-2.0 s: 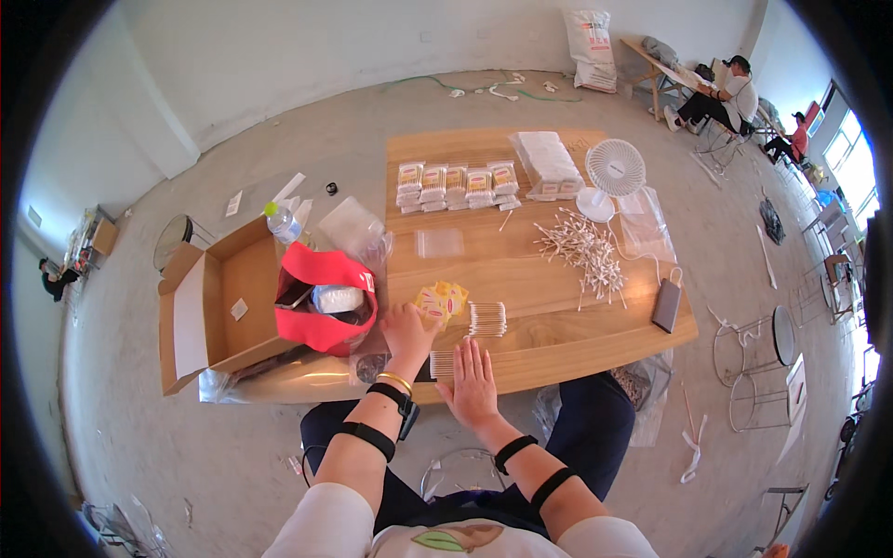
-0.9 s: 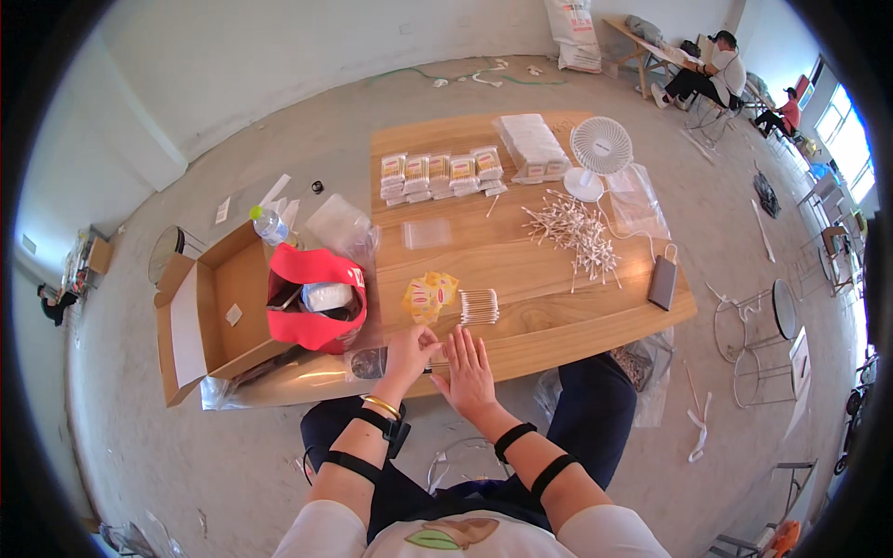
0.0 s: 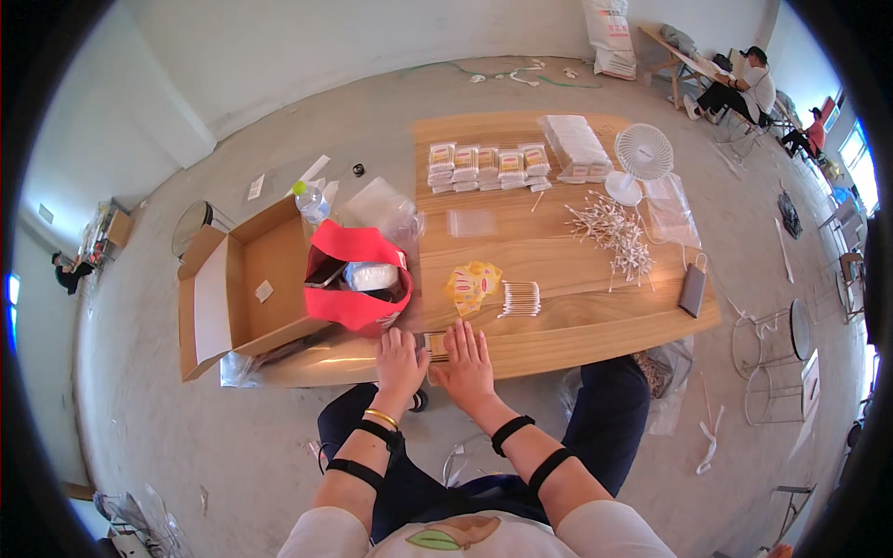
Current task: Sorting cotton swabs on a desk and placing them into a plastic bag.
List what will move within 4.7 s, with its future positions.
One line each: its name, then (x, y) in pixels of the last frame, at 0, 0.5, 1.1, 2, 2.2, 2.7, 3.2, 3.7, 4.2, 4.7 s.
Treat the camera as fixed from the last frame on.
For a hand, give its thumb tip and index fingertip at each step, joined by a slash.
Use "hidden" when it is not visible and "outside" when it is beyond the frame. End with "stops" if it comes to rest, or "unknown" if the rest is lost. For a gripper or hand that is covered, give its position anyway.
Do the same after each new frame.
row of cotton swabs: (438, 345) (439, 345) (431, 345) (418, 346) stops
row of cotton swabs: (520, 299) (520, 299) (520, 299) (520, 299) (520, 299) (519, 299) (520, 307) (519, 331) (520, 339) (524, 337)
left hand: (422, 351)/(408, 342) (425, 348)/(419, 344) (424, 345)/(418, 348) (395, 330)/(393, 336) (387, 348)/(373, 342) (509, 365)/(500, 332) (524, 346)/(510, 307) unknown
right hand: (433, 369)/(450, 328) (436, 367)/(453, 327) (419, 371)/(432, 329) (423, 363)/(443, 325) (486, 333)/(488, 318) (531, 307)/(526, 290) (529, 311)/(521, 296) (528, 322)/(519, 314) (537, 335)/(534, 315) (533, 348)/(538, 321)

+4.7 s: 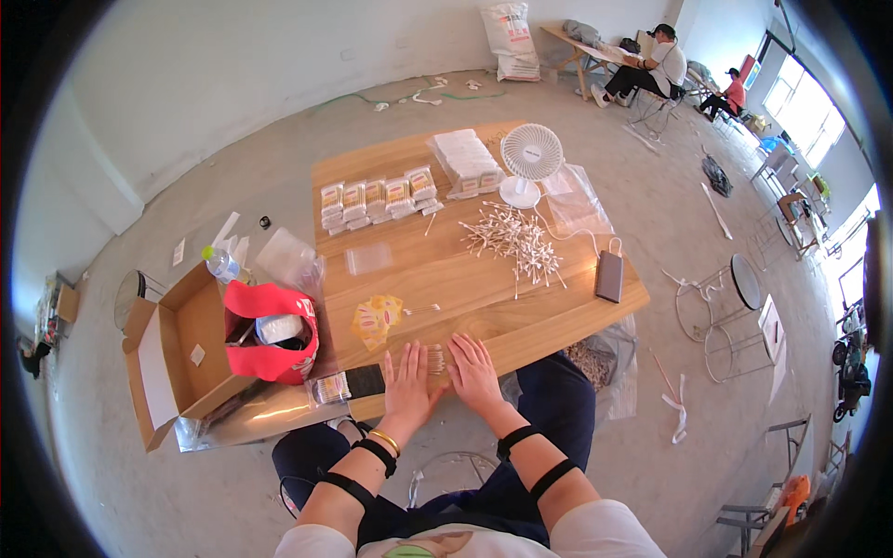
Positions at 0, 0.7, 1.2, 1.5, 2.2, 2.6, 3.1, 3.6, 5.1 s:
row of cotton swabs: (437, 360) (421, 362) (419, 361) (419, 361) (415, 363) stops
left hand: (445, 386)/(421, 346) (422, 379)/(391, 345) (430, 378)/(403, 346) (398, 377)/(380, 352) (404, 388)/(397, 374) (402, 384)/(397, 376) (404, 381)/(397, 374) (404, 381)/(397, 372) (409, 378)/(395, 355)
right hand: (452, 367)/(451, 341) (427, 385)/(439, 342) (421, 379)/(430, 341) stops

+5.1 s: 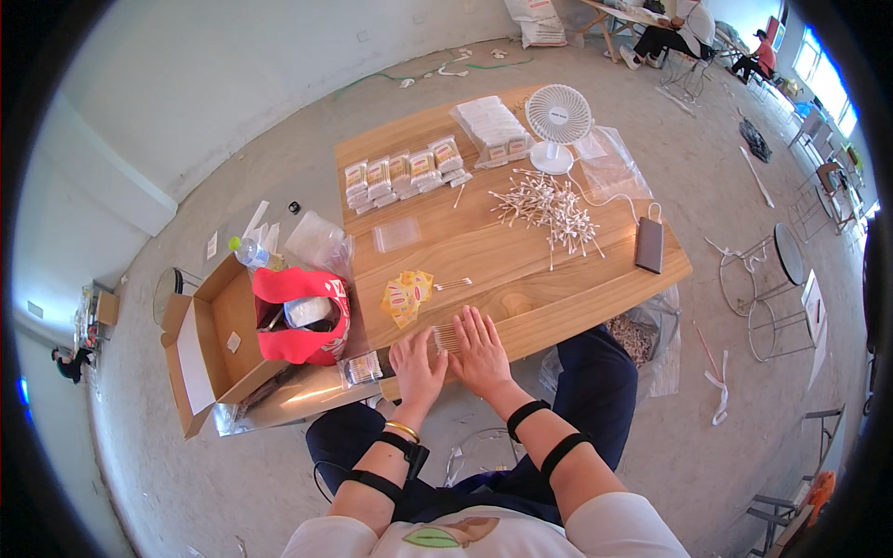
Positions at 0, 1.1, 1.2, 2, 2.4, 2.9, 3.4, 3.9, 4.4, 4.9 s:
row of cotton swabs: (445, 339) hidden hidden (412, 349) (414, 351) (407, 356) (401, 360) (400, 360) (390, 364) (380, 367)
left hand: (443, 355)/(429, 331) (403, 373)/(397, 371) (405, 372)/(399, 369) (411, 369)/(407, 368) (399, 382)/(393, 383) (412, 406)/(411, 403) (351, 346)/(363, 362) (355, 347)/(366, 362) (351, 350)/(361, 360) (340, 364)/(340, 368)

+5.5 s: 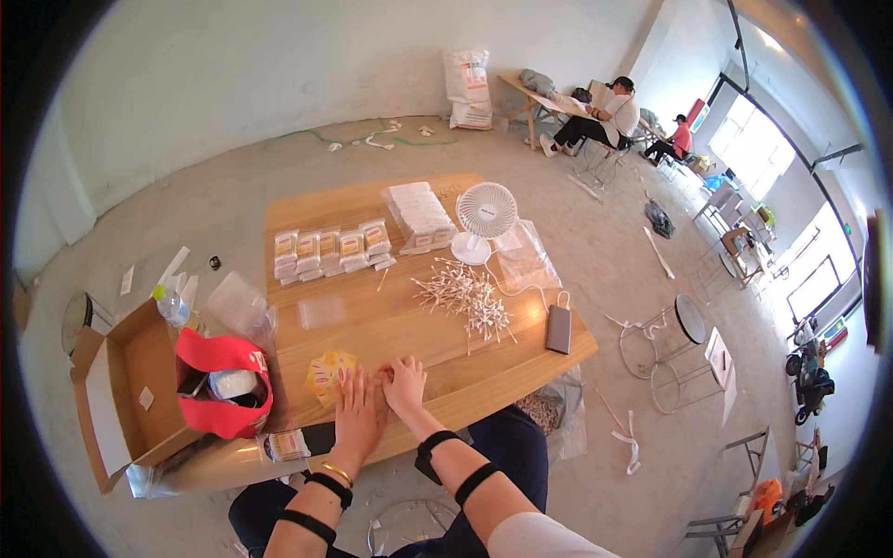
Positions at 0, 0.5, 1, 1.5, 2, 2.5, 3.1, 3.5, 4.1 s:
bunch of loose cotton swabs: (433, 290) (437, 292) (418, 326) (405, 355) (409, 354) (405, 350) (398, 387) (403, 389) (393, 386)
left hand: (386, 411)/(366, 374) (396, 421)/(383, 388) (396, 419)/(385, 388) (396, 418)/(388, 388) (398, 418)/(390, 389) (397, 420)/(392, 394) (397, 420)/(380, 383) (397, 422)/(381, 384) (398, 401)/(379, 372)
right hand: (383, 372)/(385, 369) (411, 311)/(425, 290) (414, 374)/(420, 351) (408, 379)/(413, 348) (409, 373)/(411, 350) (396, 359)/(412, 338) (398, 393)/(396, 381) (422, 374)/(416, 370) (402, 371)/(395, 363)

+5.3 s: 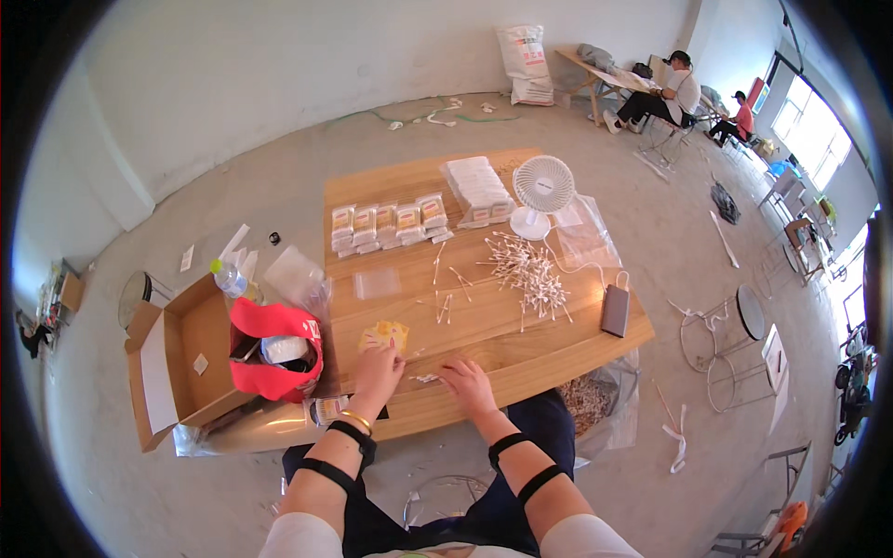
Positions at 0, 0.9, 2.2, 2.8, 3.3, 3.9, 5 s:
left hand: (400, 366)/(398, 364) (435, 398)/(426, 370) (439, 397)/(426, 364) (439, 398)/(427, 379) (437, 394)/(423, 360) (436, 399)/(422, 363) (434, 396)/(417, 358)
right hand: (441, 382)/(438, 372) (437, 312)/(463, 272) (423, 354)/(426, 343) (418, 349)/(422, 347) (442, 340)/(441, 335) (440, 284)/(439, 280) (452, 353)/(447, 349)

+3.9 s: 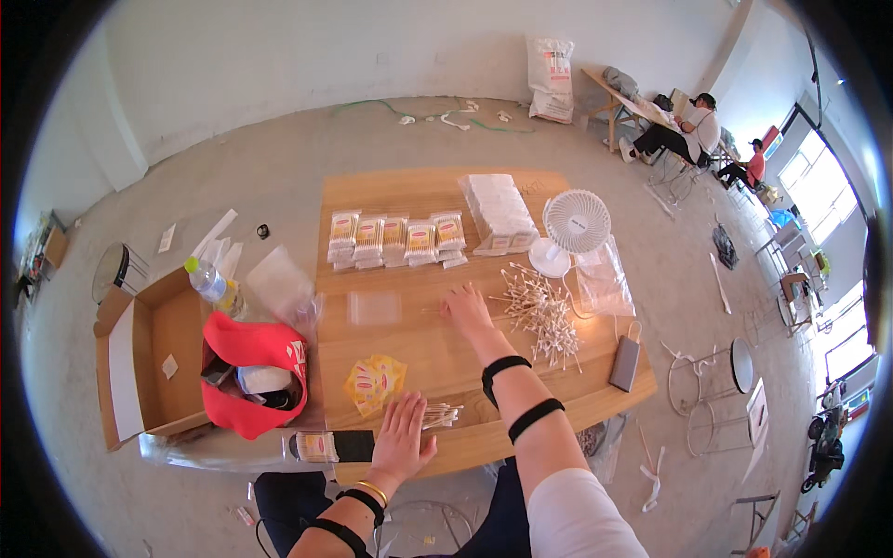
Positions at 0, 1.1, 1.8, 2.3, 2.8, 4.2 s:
bunch of loose cotton swabs: (440, 416) (435, 411) (428, 406) (425, 409) (422, 409) (418, 403)
right hand: (444, 309)/(444, 305) (453, 392)/(448, 387) (476, 399)/(481, 383) (471, 400)/(478, 384) stops

